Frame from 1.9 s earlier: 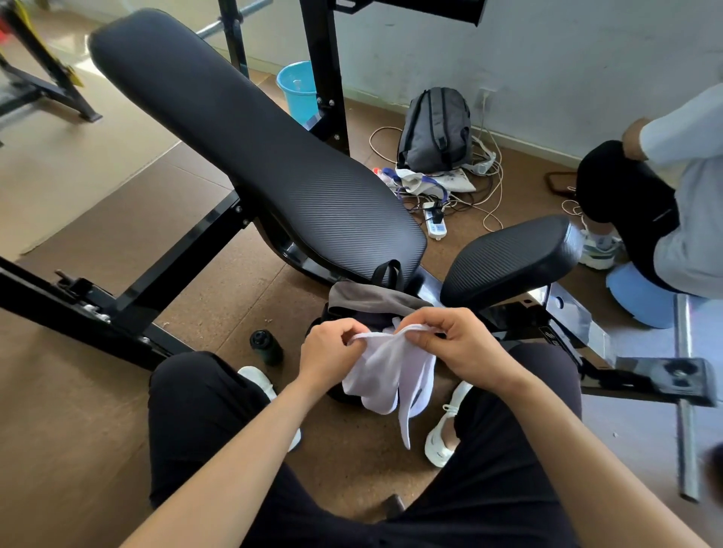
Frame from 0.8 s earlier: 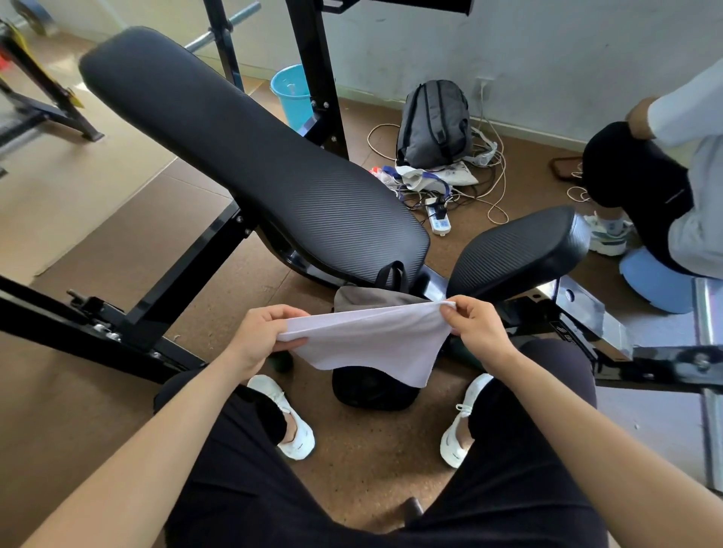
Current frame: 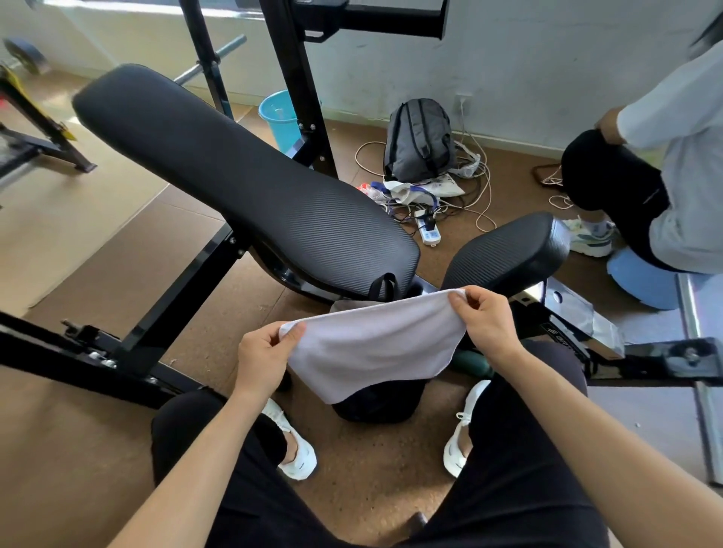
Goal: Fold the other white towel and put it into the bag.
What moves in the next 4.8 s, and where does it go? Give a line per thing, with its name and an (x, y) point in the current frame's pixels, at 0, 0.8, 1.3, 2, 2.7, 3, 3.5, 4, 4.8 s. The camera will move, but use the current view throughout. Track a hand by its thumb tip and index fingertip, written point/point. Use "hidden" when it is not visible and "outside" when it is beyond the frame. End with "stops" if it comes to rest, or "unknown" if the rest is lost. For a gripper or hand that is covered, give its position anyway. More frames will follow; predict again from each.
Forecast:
white towel: (375, 342) (381, 393) (381, 395) (390, 360) (368, 370) (385, 324) (385, 329) (377, 325) (370, 334)
left hand: (300, 323)/(308, 324) (369, 348)/(376, 356) (374, 351)/(389, 354) (376, 330)/(378, 318) (371, 364)/(364, 335) (356, 377)/(353, 375) (302, 329)/(320, 333) (308, 319)/(311, 318) (341, 317)/(340, 329)
right hand: (453, 294)/(454, 311) (382, 353)/(376, 349) (387, 362)/(384, 349) (421, 321)/(418, 313) (355, 316)/(362, 315) (412, 253)/(417, 261) (455, 271)/(459, 291) (448, 287)/(451, 307) (396, 308)/(399, 321)

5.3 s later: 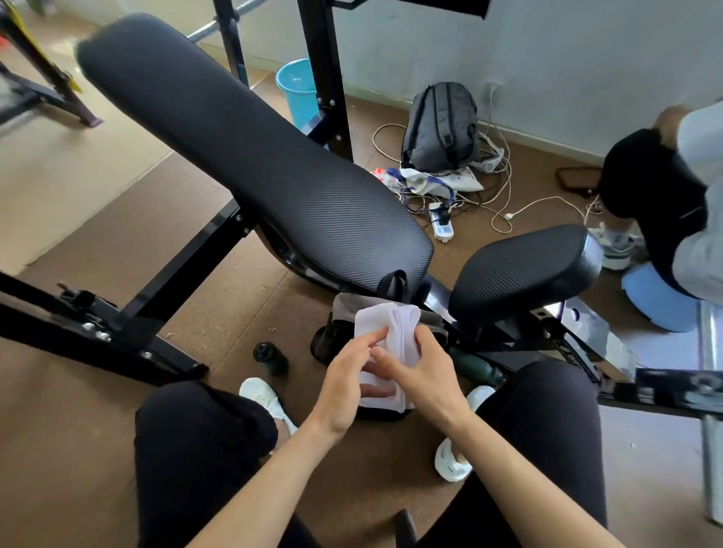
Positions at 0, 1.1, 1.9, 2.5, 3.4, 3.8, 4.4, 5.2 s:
white towel: (390, 345) (389, 373) (407, 378) (373, 366) (379, 329) (376, 329) (369, 335) (369, 335)
gray and black bag: (348, 328) (348, 328) (348, 328) (348, 328) (407, 243) (396, 252) (381, 299) (388, 287)
left hand: (369, 345)/(389, 327) (383, 381)/(358, 352) (410, 420)/(407, 377) (384, 377)/(372, 349) (390, 332)/(359, 328) (383, 328)/(361, 324) (359, 362)/(330, 370) (351, 346)/(351, 351)
right hand: (373, 347)/(397, 348) (404, 393)/(394, 343) (413, 358)/(401, 356) (387, 346)/(386, 340) (414, 307)/(394, 286) (415, 306)/(394, 286) (408, 305)/(395, 285) (412, 285)/(399, 278)

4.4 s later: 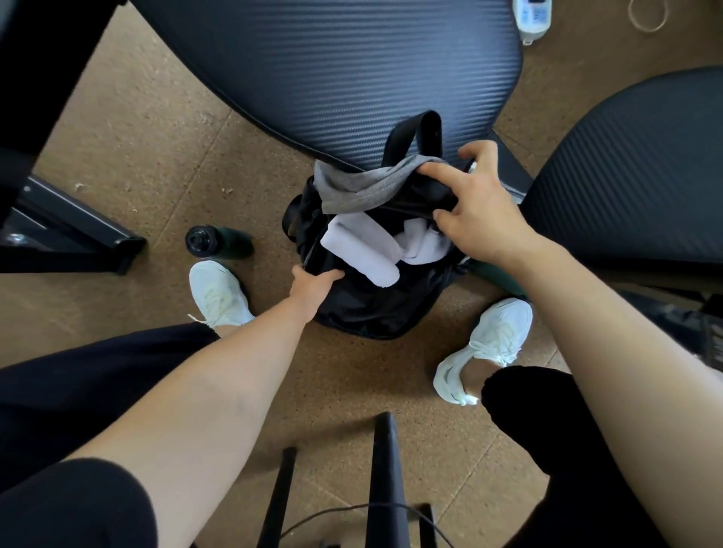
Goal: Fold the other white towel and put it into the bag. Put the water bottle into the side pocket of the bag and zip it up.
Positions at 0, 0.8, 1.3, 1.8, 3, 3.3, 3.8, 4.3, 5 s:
gray and black bag: (378, 266) (388, 386) (372, 393) (308, 385) (259, 301) (308, 282) (340, 267) (340, 267) (337, 271)
green water bottle with black cap: (219, 242) (219, 242) (219, 242) (219, 242) (230, 192) (222, 194) (265, 169) (283, 164) (283, 161)
left hand: (346, 270)/(306, 270) (320, 290)/(322, 292) (307, 276)/(303, 279) (299, 242)/(328, 255) (215, 181)/(184, 147) (214, 179)/(184, 158) (244, 147)/(235, 134) (252, 192)/(266, 188) (318, 214)/(314, 231)
right hand: (441, 211)/(422, 162) (462, 183)/(435, 163) (460, 171)/(430, 156) (359, 241)/(358, 208) (283, 250)/(290, 199) (278, 217)/(273, 196) (271, 213)/(295, 162) (259, 187)/(272, 139) (245, 181)/(274, 124)

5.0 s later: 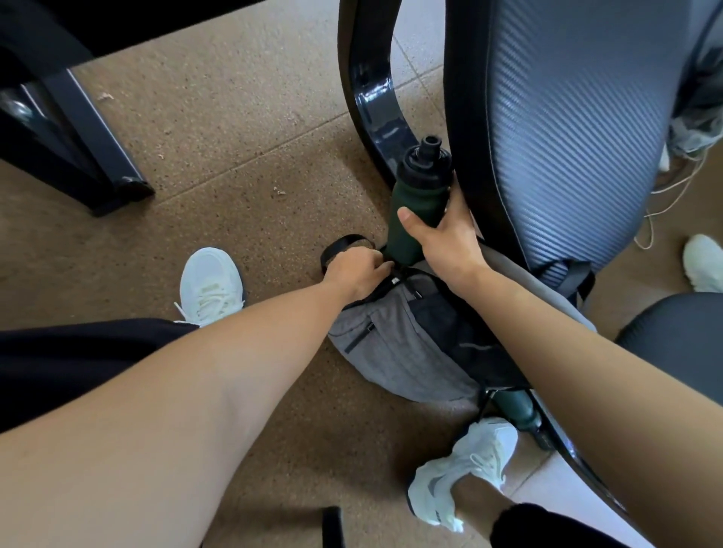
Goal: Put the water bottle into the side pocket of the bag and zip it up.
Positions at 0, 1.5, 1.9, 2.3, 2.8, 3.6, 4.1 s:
gray and black bag: (429, 337) (433, 340) (433, 339) (430, 346) (429, 351) (458, 372) (468, 389)
green water bottle with black cap: (418, 203) (417, 236) (414, 241) (414, 253) (410, 253) (421, 312) (402, 354)
left hand: (391, 264)/(375, 277) (369, 264)/(385, 270) (372, 264)/(366, 255) (368, 275)/(362, 270) (368, 270)/(368, 268) (351, 305)/(350, 300) (341, 325)/(342, 322)
right hand: (395, 204)/(432, 168) (400, 244)/(434, 203) (396, 251)/(431, 209) (393, 263)/(420, 219) (386, 257)/(430, 221) (390, 302)/(438, 239) (389, 314)/(438, 294)

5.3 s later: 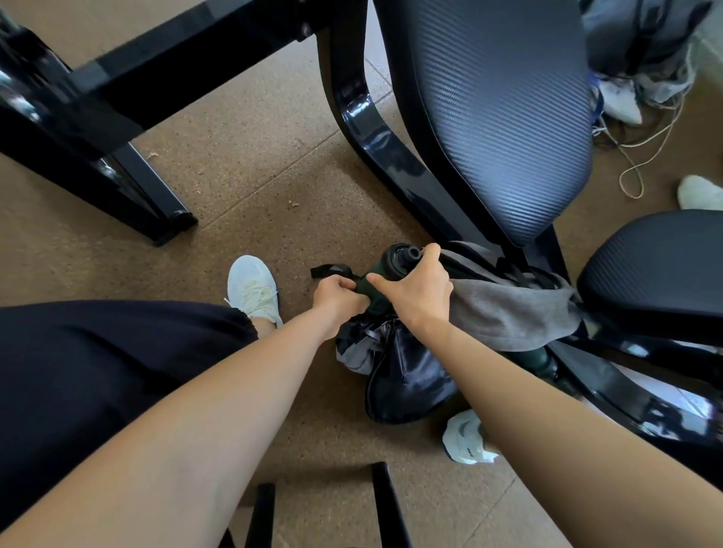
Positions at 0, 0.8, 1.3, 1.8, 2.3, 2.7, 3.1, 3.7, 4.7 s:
gray and black bag: (446, 328) (443, 320) (461, 322) (467, 327) (466, 328) (467, 329) (465, 327) (462, 307) (430, 270)
green water bottle with black cap: (386, 277) (378, 273) (392, 290) (408, 283) (399, 289) (395, 298) (388, 297) (392, 264) (379, 233)
left hand: (365, 304)/(355, 288) (388, 299)/(378, 260) (393, 317)/(395, 270) (413, 300)/(410, 258) (389, 309)/(398, 269) (384, 319)/(397, 277) (371, 312)/(399, 275) (383, 281)/(394, 241) (513, 325)/(482, 298)
right hand: (369, 273)/(416, 260) (438, 305)/(444, 306) (475, 257)/(463, 261) (477, 267)/(464, 270) (478, 261)/(465, 264) (483, 256)/(470, 262) (485, 254)/(472, 260) (486, 220)/(464, 236) (519, 366)/(529, 351)

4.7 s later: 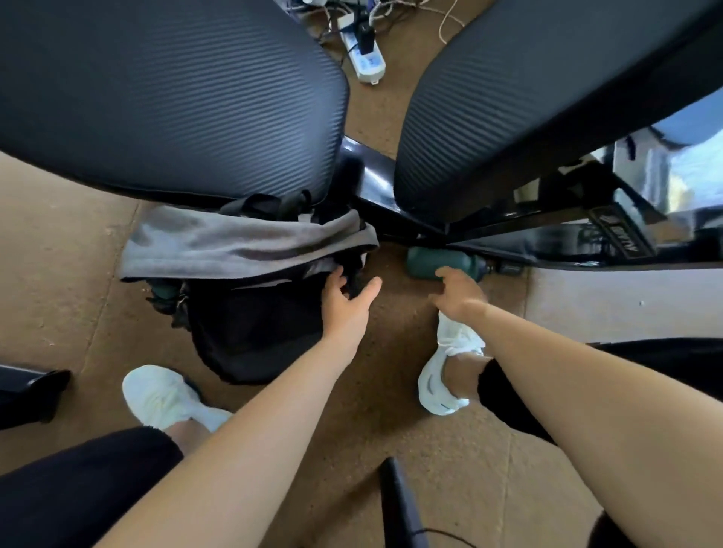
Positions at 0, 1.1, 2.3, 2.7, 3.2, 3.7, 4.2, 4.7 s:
gray and black bag: (260, 282) (209, 292) (132, 364) (132, 361) (121, 353) (110, 356) (100, 361) (115, 367)
green water bottle with black cap: (450, 264) (388, 267) (279, 281) (265, 288) (224, 267) (168, 270) (154, 271) (190, 293)
left hand: (377, 276)/(343, 265) (288, 276)/(289, 270) (271, 348)/(234, 336) (274, 324)/(208, 283) (242, 303)/(204, 293) (187, 301)/(158, 293) (174, 298)/(147, 293) (208, 313)/(187, 313)
right hand: (433, 297)/(439, 272) (386, 293)/(406, 266) (240, 265)/(280, 267) (206, 273)/(254, 272) (282, 261)/(276, 266) (242, 316)/(267, 305) (262, 295)/(258, 289) (268, 295)/(240, 277)

